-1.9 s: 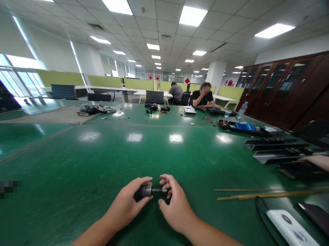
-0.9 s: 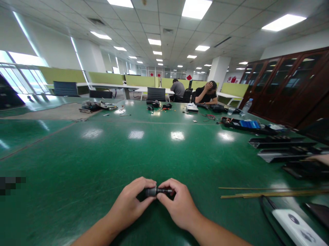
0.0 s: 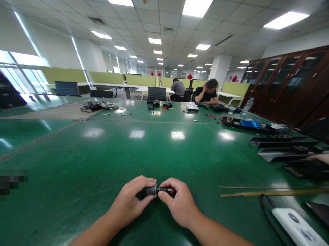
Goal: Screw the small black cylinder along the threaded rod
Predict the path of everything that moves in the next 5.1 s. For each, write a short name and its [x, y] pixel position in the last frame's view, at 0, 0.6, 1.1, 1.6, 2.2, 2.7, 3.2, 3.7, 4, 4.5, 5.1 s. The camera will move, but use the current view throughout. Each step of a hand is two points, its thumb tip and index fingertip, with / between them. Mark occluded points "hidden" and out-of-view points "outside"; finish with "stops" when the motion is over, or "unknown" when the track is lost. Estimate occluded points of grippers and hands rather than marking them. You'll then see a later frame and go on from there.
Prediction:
gray motor rotor with threaded rod: [152, 191] [152, 191] [151, 190] [151, 189] [150, 188] [149, 187] [149, 187] [149, 186] stops
small black cylinder: [163, 190] [163, 190] [163, 189] [164, 188] [165, 186] [165, 186] [165, 185] [166, 183] [167, 183] stops
left hand: [152, 194]/[155, 186] [151, 194]/[155, 186] [151, 194]/[154, 185] [150, 193]/[153, 184] [150, 192]/[152, 183] [150, 191]/[151, 183] [150, 191]/[151, 182] [149, 190]/[150, 180] unknown
right hand: [162, 194]/[160, 192] [163, 194]/[161, 192] [163, 193]/[161, 192] [162, 192]/[161, 191] [162, 189]/[161, 191] [163, 188]/[162, 189] [163, 187]/[162, 188] [164, 185]/[162, 185] stops

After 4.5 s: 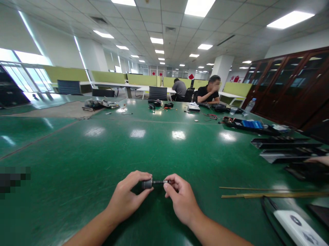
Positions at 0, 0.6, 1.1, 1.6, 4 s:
small black cylinder: [168, 182] [170, 182] [170, 181] [170, 181] [162, 191]
left hand: [149, 188]/[151, 179] [149, 188]/[150, 178] [148, 187]/[149, 178] [146, 185]/[148, 178] [137, 205]/[138, 182]
right hand: [165, 184]/[164, 184] [166, 183]/[165, 183] [166, 183]/[165, 184] [166, 183]/[165, 184] [164, 187]/[161, 194]

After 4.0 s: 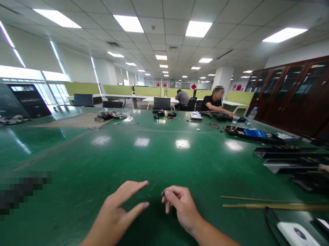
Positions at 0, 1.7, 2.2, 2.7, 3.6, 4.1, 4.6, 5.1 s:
right hand: [166, 190]/[162, 197] [160, 209]/[153, 209] [160, 210]/[153, 209] [159, 206]/[157, 197] [164, 212]/[160, 191] [161, 205]/[158, 197] [160, 205]/[158, 201] [160, 205]/[159, 202]

